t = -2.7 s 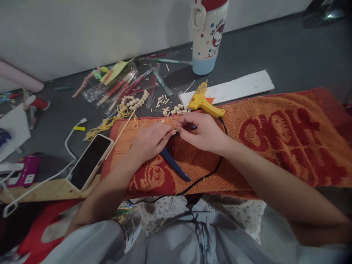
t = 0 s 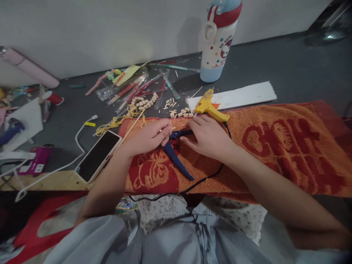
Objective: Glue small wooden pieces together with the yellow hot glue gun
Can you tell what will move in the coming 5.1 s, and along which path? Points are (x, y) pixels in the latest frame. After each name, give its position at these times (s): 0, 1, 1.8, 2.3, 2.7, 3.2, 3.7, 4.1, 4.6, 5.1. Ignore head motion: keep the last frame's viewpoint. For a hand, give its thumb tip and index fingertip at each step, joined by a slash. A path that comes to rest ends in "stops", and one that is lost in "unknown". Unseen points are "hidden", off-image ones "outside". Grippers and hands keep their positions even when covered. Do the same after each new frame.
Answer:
blue pipe cutter: (175, 147) (167, 151) (176, 149) (184, 116) (190, 100) (193, 108) (191, 108) (190, 107) (188, 108) (187, 107)
short thin wooden stick: (167, 130) hidden hidden hidden hidden (162, 121) stops
left hand: (172, 128)/(168, 137) (165, 132)/(156, 138) (135, 96)/(135, 104) (156, 107)/(154, 113) (161, 114)/(160, 118) (166, 122)/(166, 123) (162, 124)/(165, 123) (163, 124)/(166, 123) (162, 123)/(165, 122) (158, 117)/(160, 118)
right hand: (181, 137)/(188, 132) (174, 169)/(185, 132) (182, 147)/(189, 138) (211, 107)/(187, 130) (209, 99)/(182, 115) (206, 109)/(181, 121) (206, 108)/(180, 123) (204, 108)/(179, 123) (202, 110)/(181, 125) (205, 114)/(189, 125)

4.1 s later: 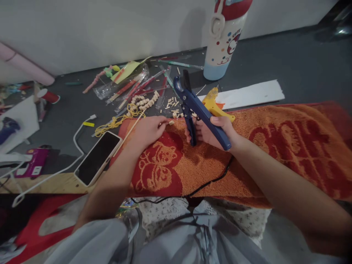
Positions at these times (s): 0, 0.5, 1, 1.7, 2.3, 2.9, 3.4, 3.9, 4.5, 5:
short thin wooden stick: (166, 123) (165, 121) (166, 123) (168, 127) (168, 137) (170, 128) stops
left hand: (165, 124)/(168, 123) (164, 123)/(167, 122) (160, 117)/(162, 118) (170, 127)/(171, 127) (167, 138)/(168, 140) (168, 130)/(170, 130) (168, 128)/(169, 130) stops
right hand: (210, 109)/(182, 124) (209, 112)/(184, 126) (212, 116)/(194, 127) (211, 114)/(189, 127) (210, 114)/(190, 127) (210, 113)/(189, 127) (209, 114)/(190, 128) (209, 114)/(190, 128) (209, 114)/(189, 128) (211, 114)/(192, 125)

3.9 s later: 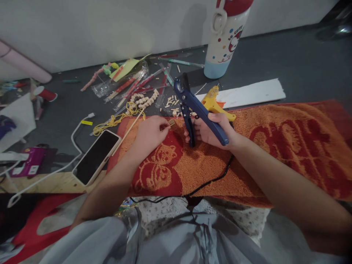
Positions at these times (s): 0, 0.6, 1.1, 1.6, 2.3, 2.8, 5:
blue pipe cutter: (195, 108) (195, 108) (199, 108) (201, 146) (200, 126) (194, 110) (195, 114)
left hand: (168, 127)/(169, 128) (168, 127)/(166, 127) (166, 129)/(166, 129) (165, 130)/(166, 129) (166, 129)/(168, 130) (167, 129)/(167, 127) (164, 126)/(163, 122)
right hand: (210, 112)/(190, 127) (210, 113)/(189, 126) (212, 113)/(192, 124) (206, 147)/(206, 158) (208, 129)/(200, 136) (205, 115)/(191, 125) (199, 115)/(195, 132)

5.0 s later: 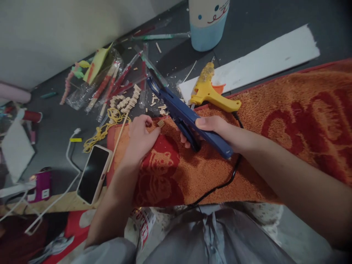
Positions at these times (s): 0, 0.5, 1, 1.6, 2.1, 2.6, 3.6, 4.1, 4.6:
blue pipe cutter: (183, 117) (182, 116) (184, 120) (185, 121) (185, 119) (185, 120) (183, 122) (172, 130) (170, 132)
short thin wooden stick: (156, 128) (155, 126) (156, 125) (157, 126) (157, 125) (152, 123) (140, 120) (112, 111) (120, 121)
left hand: (155, 129)/(152, 125) (155, 128)/(153, 125) (156, 127)/(157, 128) (157, 128)/(157, 128) (154, 129)/(154, 129) (153, 128)/(154, 128) (141, 123)/(142, 124) (114, 110)/(112, 110) (125, 119)/(123, 122)
right hand: (187, 120)/(188, 140) (185, 119)/(187, 139) (182, 119)/(186, 138) (183, 119)/(188, 137) (185, 120)/(188, 138) (186, 120)/(187, 140) (189, 126)/(185, 139) (181, 155)/(174, 123) (178, 158)/(175, 124)

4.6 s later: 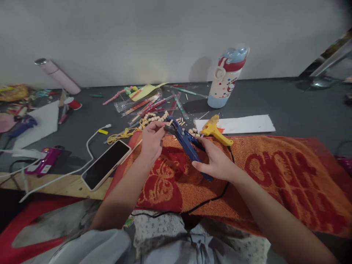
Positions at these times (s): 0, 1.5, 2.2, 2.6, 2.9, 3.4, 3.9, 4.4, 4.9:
blue pipe cutter: (188, 144) (183, 139) (186, 135) (184, 135) (183, 133) (183, 134) (187, 134) stops
short thin wooden stick: (166, 125) (164, 125) (175, 116) (174, 116) (172, 118) (166, 123) (171, 121) (168, 125) (169, 126)
left hand: (172, 125)/(165, 127) (170, 127)/(163, 129) (196, 144)/(192, 134) (196, 143)/(190, 135) (195, 142)/(189, 135) (195, 143)/(189, 134) (172, 125)/(170, 120) (165, 130)/(170, 135) (167, 133)/(170, 139)
right hand: (190, 162)/(191, 141) (191, 159)/(188, 141) (190, 152)/(185, 143) (189, 153)/(183, 142) (188, 151)/(184, 145) (189, 151)/(184, 138) (194, 148)/(192, 141) (194, 151)/(193, 141) (193, 153)/(191, 141)

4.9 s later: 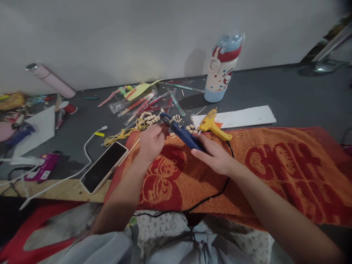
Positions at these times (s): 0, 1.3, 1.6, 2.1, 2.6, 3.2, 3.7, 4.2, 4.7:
blue pipe cutter: (182, 133) (182, 135) (182, 135) (182, 135) (196, 129) (200, 126) (199, 126) stops
short thin wooden stick: (164, 125) (165, 126) (165, 127) (165, 125) (167, 124) (171, 130) (174, 133) (174, 131) (177, 135)
left hand: (162, 131)/(165, 138) (165, 130)/(166, 139) (161, 133)/(163, 140) (163, 131)/(164, 139) (167, 127)/(169, 131) (168, 132)/(170, 133) (173, 133)/(173, 136) (172, 133)/(172, 136) (175, 136)/(173, 141)
right hand: (190, 150)/(188, 139) (189, 152)/(187, 141) (190, 151)/(188, 140) (189, 152)/(187, 141) (197, 142)/(194, 139) (200, 136)/(199, 140) (199, 137)/(198, 140) (198, 138)/(198, 141) (196, 139)/(198, 143)

